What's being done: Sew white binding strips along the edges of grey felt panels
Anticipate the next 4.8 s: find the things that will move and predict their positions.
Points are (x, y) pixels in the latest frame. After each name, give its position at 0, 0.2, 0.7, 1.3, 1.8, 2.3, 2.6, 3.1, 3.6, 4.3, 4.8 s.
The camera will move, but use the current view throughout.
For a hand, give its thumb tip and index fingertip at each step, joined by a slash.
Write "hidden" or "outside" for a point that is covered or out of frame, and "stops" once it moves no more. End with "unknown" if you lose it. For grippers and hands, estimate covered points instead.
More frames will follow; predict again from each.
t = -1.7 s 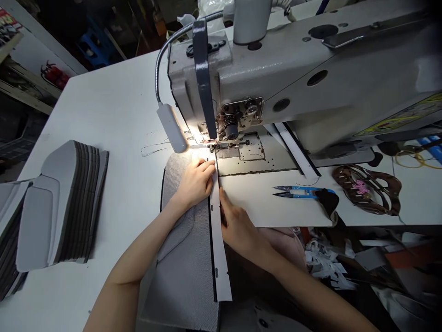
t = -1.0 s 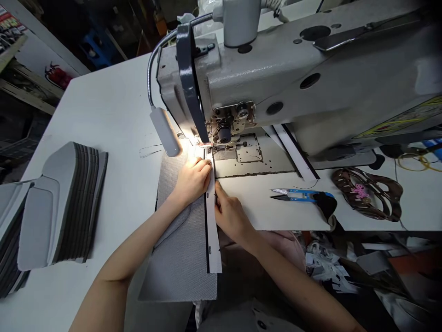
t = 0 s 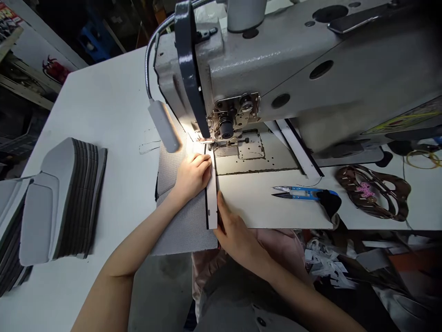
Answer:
grey felt panel: (185, 205) (183, 196) (179, 176) (177, 165) (176, 159) (176, 160) (178, 158) (179, 161) (181, 155) (177, 149) (177, 143)
white binding strip: (212, 184) (213, 181) (212, 172) (212, 163) (212, 159) (211, 157) (210, 157) (211, 160) (210, 154) (210, 148) hidden
left hand: (209, 166)/(214, 165) (210, 162)/(213, 162) (210, 164)/(214, 164) (211, 167)/(214, 168) (212, 158)/(211, 165) (212, 173)/(215, 169) (211, 173)/(214, 173) (210, 180)/(218, 179) (205, 172)/(215, 170) (204, 155)/(212, 155) (203, 155)/(209, 155)
right hand: (215, 221)/(217, 190) (214, 220)/(216, 191) (213, 208)/(217, 182) (216, 189)/(221, 163) (215, 178)/(222, 153) (213, 180)/(217, 156) (217, 177)/(219, 157) (223, 186)/(219, 191) (226, 186)/(211, 180) (223, 168)/(213, 167) (218, 167)/(209, 161)

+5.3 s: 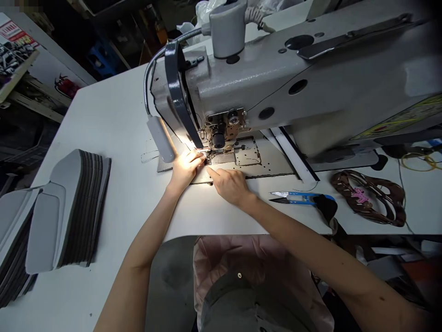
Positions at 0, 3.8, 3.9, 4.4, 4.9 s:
orange strip: hidden (160, 166) (176, 245) (189, 191) (206, 186)
grey felt panel: (54, 208) (51, 209) (45, 214) (181, 269) (189, 257)
left hand: (201, 160)/(206, 160) (64, 218)/(55, 208) (57, 224)/(55, 202) (173, 210)/(186, 205) (197, 170)/(195, 163)
right hand: (217, 176)/(207, 170) (171, 259)/(160, 224) (176, 248)/(156, 230) (191, 214)/(188, 187) (206, 214)/(200, 192)

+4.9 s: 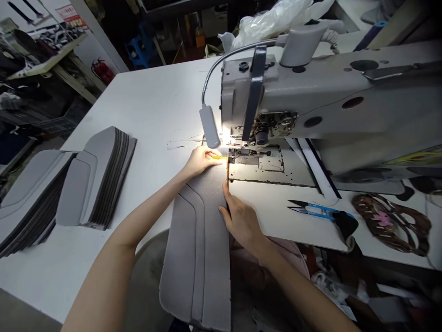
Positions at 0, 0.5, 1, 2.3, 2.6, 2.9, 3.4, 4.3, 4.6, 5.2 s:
orange strip: (228, 180) hidden hidden (233, 220) (233, 226) (233, 226) (235, 219) (236, 214) hidden hidden
grey felt panel: (200, 242) (202, 233) (206, 226) (208, 223) (206, 225) (205, 227) (205, 222) (209, 212) (207, 205) (208, 194)
white binding strip: hidden hidden hidden (314, 159) (319, 164) (243, 213) (228, 217) (230, 206) (233, 203) (232, 197)
left hand: (223, 163)/(221, 157) (231, 161)/(224, 160) (232, 156)/(223, 151) (229, 174)/(238, 168) (226, 175)/(235, 169) (222, 171)/(229, 168) (227, 176)/(236, 170) (232, 167)/(236, 164) (231, 203)/(241, 190) (231, 199)/(243, 187)
right hand: (223, 206)/(221, 185) (224, 204)/(221, 185) (228, 198)/(226, 178) (325, 181)/(327, 184) (341, 178)/(333, 183) (239, 239)/(242, 248) (223, 246)/(228, 261) (233, 242)/(232, 247) (235, 242)/(237, 250) (235, 247)/(233, 218)

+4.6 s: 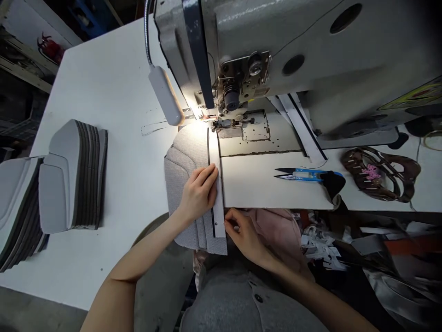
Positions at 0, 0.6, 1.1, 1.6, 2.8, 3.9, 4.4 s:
grey felt panel: (190, 189) (189, 178) (187, 169) (185, 156) (184, 142) (186, 137) (187, 137)
white binding strip: (217, 183) (215, 176) (213, 168) (213, 160) (213, 145) (212, 140) (212, 141)
left hand: (214, 182)/(222, 168) (213, 179)/(224, 164) (212, 170)/(222, 158) (211, 163)/(220, 152) (212, 152)/(217, 148) (210, 164)/(219, 160) (205, 165)/(219, 161)
right hand: (223, 219)/(226, 226) (225, 223)/(219, 197) (220, 208)/(214, 187) (212, 204)/(212, 178) (215, 172)/(213, 162) (223, 170)/(219, 177) (224, 173)/(219, 178)

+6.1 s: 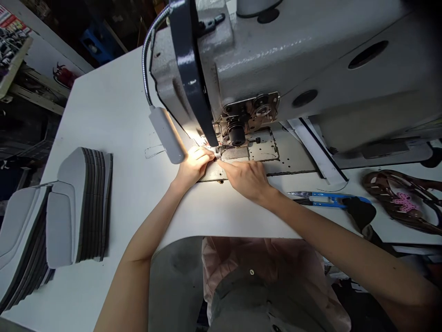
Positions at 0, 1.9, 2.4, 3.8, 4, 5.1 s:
grey felt panel: (192, 143) hidden (164, 242) (167, 173) (167, 172) (166, 190)
grey felt panel: (19, 217) (19, 217) outside (196, 251) (196, 251) (193, 244)
left hand: (211, 157)/(215, 160) (1, 267)/(37, 245) outside (213, 153)/(207, 156) (212, 152)/(209, 154) (210, 173)/(222, 163)

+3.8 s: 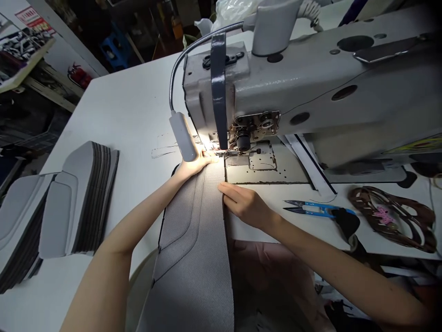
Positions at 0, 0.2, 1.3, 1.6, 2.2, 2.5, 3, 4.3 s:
grey felt panel: (174, 172) (174, 171) (170, 188) (169, 192) (168, 194) (170, 190) (170, 192) hidden
grey felt panel: (195, 249) (194, 249) (181, 234) (187, 241) (192, 251) (190, 252) (186, 255) (186, 224)
white binding strip: hidden hidden (308, 152) (289, 180) (241, 251) (231, 246) (223, 239) (221, 205)
left hand: (217, 159)/(211, 160) (217, 158)/(213, 158) (214, 176)/(225, 168) (212, 177)/(224, 170) (212, 175)/(220, 172) (219, 178)/(223, 175) (218, 179)/(224, 178) (224, 172)/(224, 174)
right hand: (228, 195)/(223, 201) (229, 195)/(227, 205) (322, 183)/(323, 184) unknown

